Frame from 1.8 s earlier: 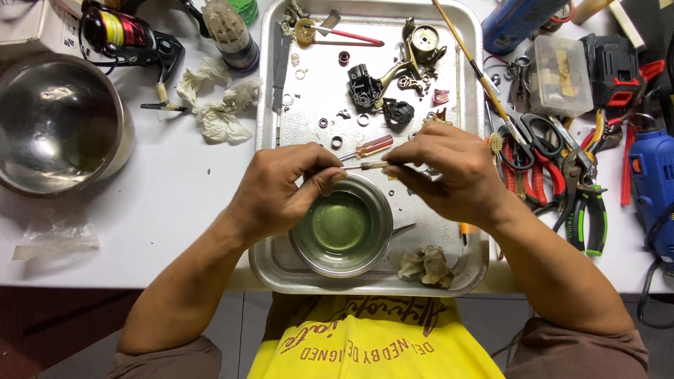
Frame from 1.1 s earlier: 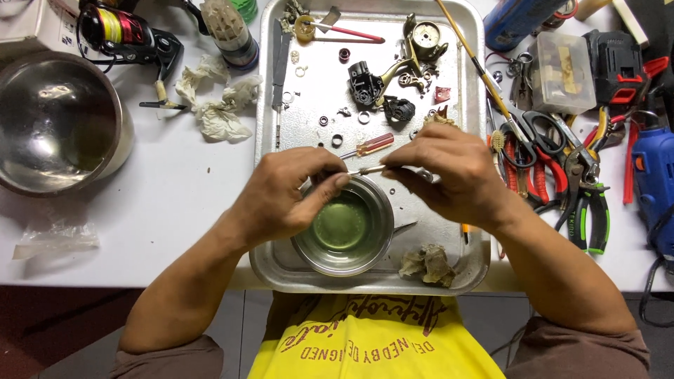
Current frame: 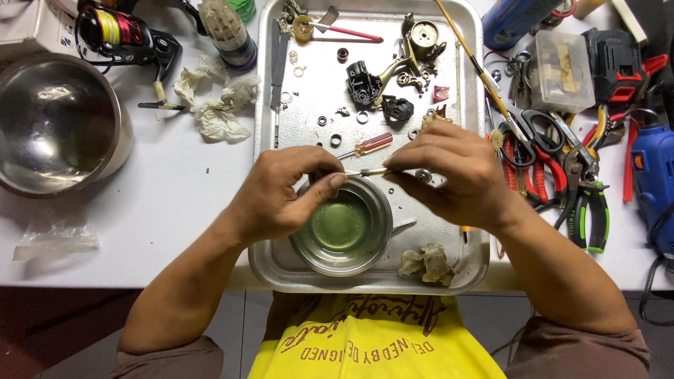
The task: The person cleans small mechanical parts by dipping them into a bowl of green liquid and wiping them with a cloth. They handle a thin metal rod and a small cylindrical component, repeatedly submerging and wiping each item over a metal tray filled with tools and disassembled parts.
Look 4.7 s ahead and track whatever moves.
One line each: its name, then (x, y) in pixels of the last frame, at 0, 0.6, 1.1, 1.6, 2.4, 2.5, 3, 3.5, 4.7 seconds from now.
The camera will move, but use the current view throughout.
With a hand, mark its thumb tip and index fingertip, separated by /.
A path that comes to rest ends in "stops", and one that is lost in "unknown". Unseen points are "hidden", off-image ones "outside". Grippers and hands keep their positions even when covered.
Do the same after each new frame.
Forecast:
small cylindrical brass pinion gear: (375, 172) (386, 162) (376, 174) (381, 168) (393, 157) (398, 154) (390, 160) (372, 176) (374, 181)
left hand: (341, 175)/(346, 179) (337, 174)/(344, 173) (346, 188)/(352, 187) (329, 168)/(332, 170) (341, 173)/(347, 173) (340, 170)/(346, 173) (344, 174)/(348, 179) (348, 180)/(352, 184) (348, 182)/(345, 193)
right hand: (388, 172)/(385, 169) (397, 163)/(393, 160) (389, 169)/(384, 171) (393, 167)/(387, 169) (403, 156)/(401, 151) (408, 152)/(405, 147) (399, 163)/(397, 159) (387, 171)/(383, 169) (391, 176)/(387, 173)

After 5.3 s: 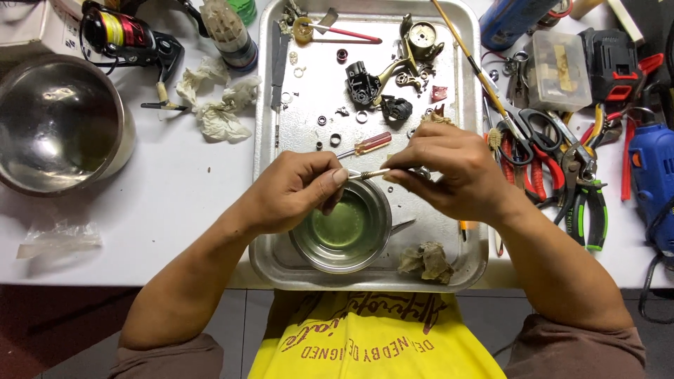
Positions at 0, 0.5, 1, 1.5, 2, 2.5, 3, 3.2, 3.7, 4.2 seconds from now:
small cylindrical brass pinion gear: (375, 174) (374, 168) (379, 165) (387, 160) (378, 167) (377, 170) (391, 160) (379, 169) (378, 168) (382, 164)
left hand: (341, 169)/(340, 196) (343, 170)/(341, 188) (343, 171)/(345, 178) (339, 168)/(341, 168) (346, 169)/(347, 179) (346, 174)/(352, 177) (339, 171)/(343, 172) (345, 176)/(350, 177) (345, 174)/(350, 176) (342, 173)/(342, 178)
right hand: (391, 171)/(387, 168) (391, 168)/(386, 165) (393, 167)/(388, 163) (401, 159)/(394, 155) (392, 166)/(388, 163) (391, 170)/(384, 167) (403, 160)/(396, 155) (393, 167)/(390, 164) (392, 168)/(389, 165) (396, 162)/(390, 162)

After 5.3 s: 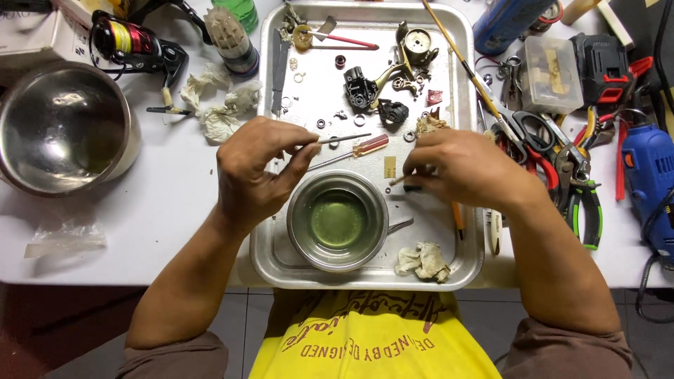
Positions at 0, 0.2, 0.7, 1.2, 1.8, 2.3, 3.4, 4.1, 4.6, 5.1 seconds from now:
thin metal rod: (341, 139) (332, 147) (367, 179) (371, 187) (366, 184) (365, 186) (358, 188) (361, 192) (360, 195) (367, 200)
left hand: (317, 144)/(319, 141) (325, 157)/(325, 152) (364, 204)/(370, 201) (366, 201)/(373, 200) (371, 208)/(371, 207) (367, 208)/(371, 208) (338, 156)/(346, 163) (340, 161)/(347, 163) (342, 164)/(346, 166) (347, 169)/(351, 171)
right hand: (415, 178)/(408, 174) (409, 186)/(402, 178) (368, 165)/(363, 160) (366, 164)/(359, 165) (361, 164)/(355, 160) (361, 164)/(356, 162) (380, 199)/(384, 174) (375, 186)/(378, 175) (374, 187)/(376, 178) (366, 179)/(367, 177)

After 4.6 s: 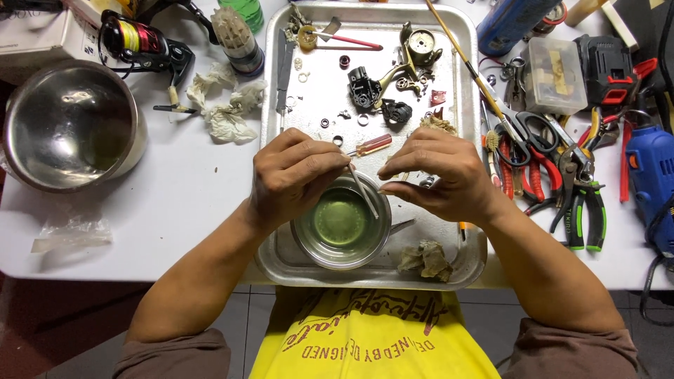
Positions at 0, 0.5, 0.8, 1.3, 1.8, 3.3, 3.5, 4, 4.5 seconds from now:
thin metal rod: (363, 193) (370, 198) (368, 197) (366, 196) (365, 198) (382, 165) (377, 161) (377, 162) (373, 154)
left hand: (346, 162)/(350, 164) (350, 167)/(354, 169) (351, 170)/(353, 168) (349, 169)/(353, 167) (349, 170)/(353, 168) (353, 166)/(350, 166) (350, 166)/(346, 165) (357, 172)/(363, 166) (349, 166)/(352, 164)
right hand: (377, 185)/(379, 176) (370, 177)/(370, 175) (370, 175)/(370, 169) (375, 171)/(374, 165) (374, 169)/(375, 161) (384, 168)/(375, 160) (394, 164)/(387, 157) (391, 164)/(388, 159) (403, 149)/(397, 144)

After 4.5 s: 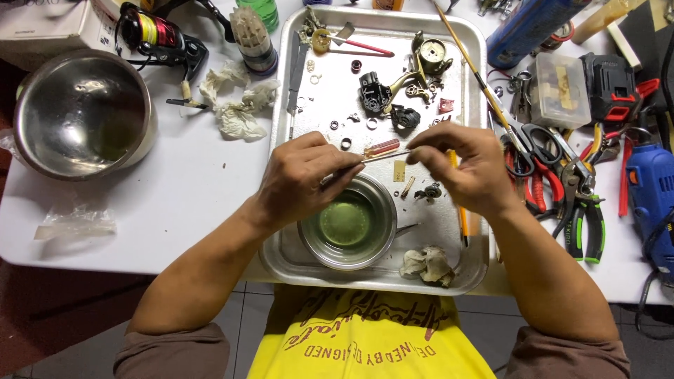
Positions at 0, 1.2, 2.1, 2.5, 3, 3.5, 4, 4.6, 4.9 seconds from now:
thin metal rod: (383, 157) (382, 159) (382, 165) (387, 169) (389, 188) (386, 195) (375, 147) (372, 144) (370, 142)
left hand: (359, 168)/(362, 165) (361, 169)/(363, 169) (367, 171)/(367, 171) (367, 183)/(367, 184) (378, 208)/(388, 212) (376, 216)/(389, 214) (363, 182)/(371, 174) (363, 179)/(366, 172) (360, 173)/(367, 166)
right hand: (414, 153)/(407, 148) (405, 155)/(407, 157) (397, 161)/(409, 164) (411, 155)/(406, 166) (406, 171)/(398, 176) (402, 173)/(395, 180) (407, 170)/(410, 155) (443, 178)/(439, 152) (446, 177)/(446, 163)

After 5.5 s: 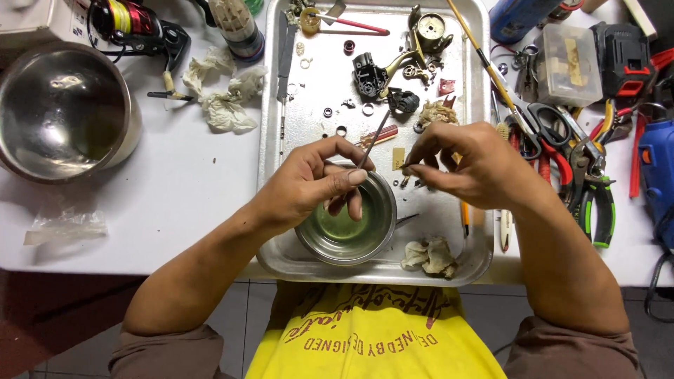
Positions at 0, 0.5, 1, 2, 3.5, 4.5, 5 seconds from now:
thin metal rod: (373, 141) (380, 154) (384, 157) stops
small dark bushing: (403, 166) (384, 175) (377, 176) (380, 173) (379, 167) (385, 163) (387, 156)
left hand: (362, 177)/(370, 169) (371, 190)/(375, 182) (372, 195)/(377, 192) (373, 191)/(381, 191) (375, 198)/(381, 190) (372, 191)/(382, 188) (372, 191)/(385, 189)
right hand: (415, 170)/(413, 161) (387, 172)/(389, 164) (383, 167)/(394, 152) (381, 166)/(400, 127) (381, 168)/(394, 120) (385, 165)/(397, 127) (386, 161)/(398, 123)

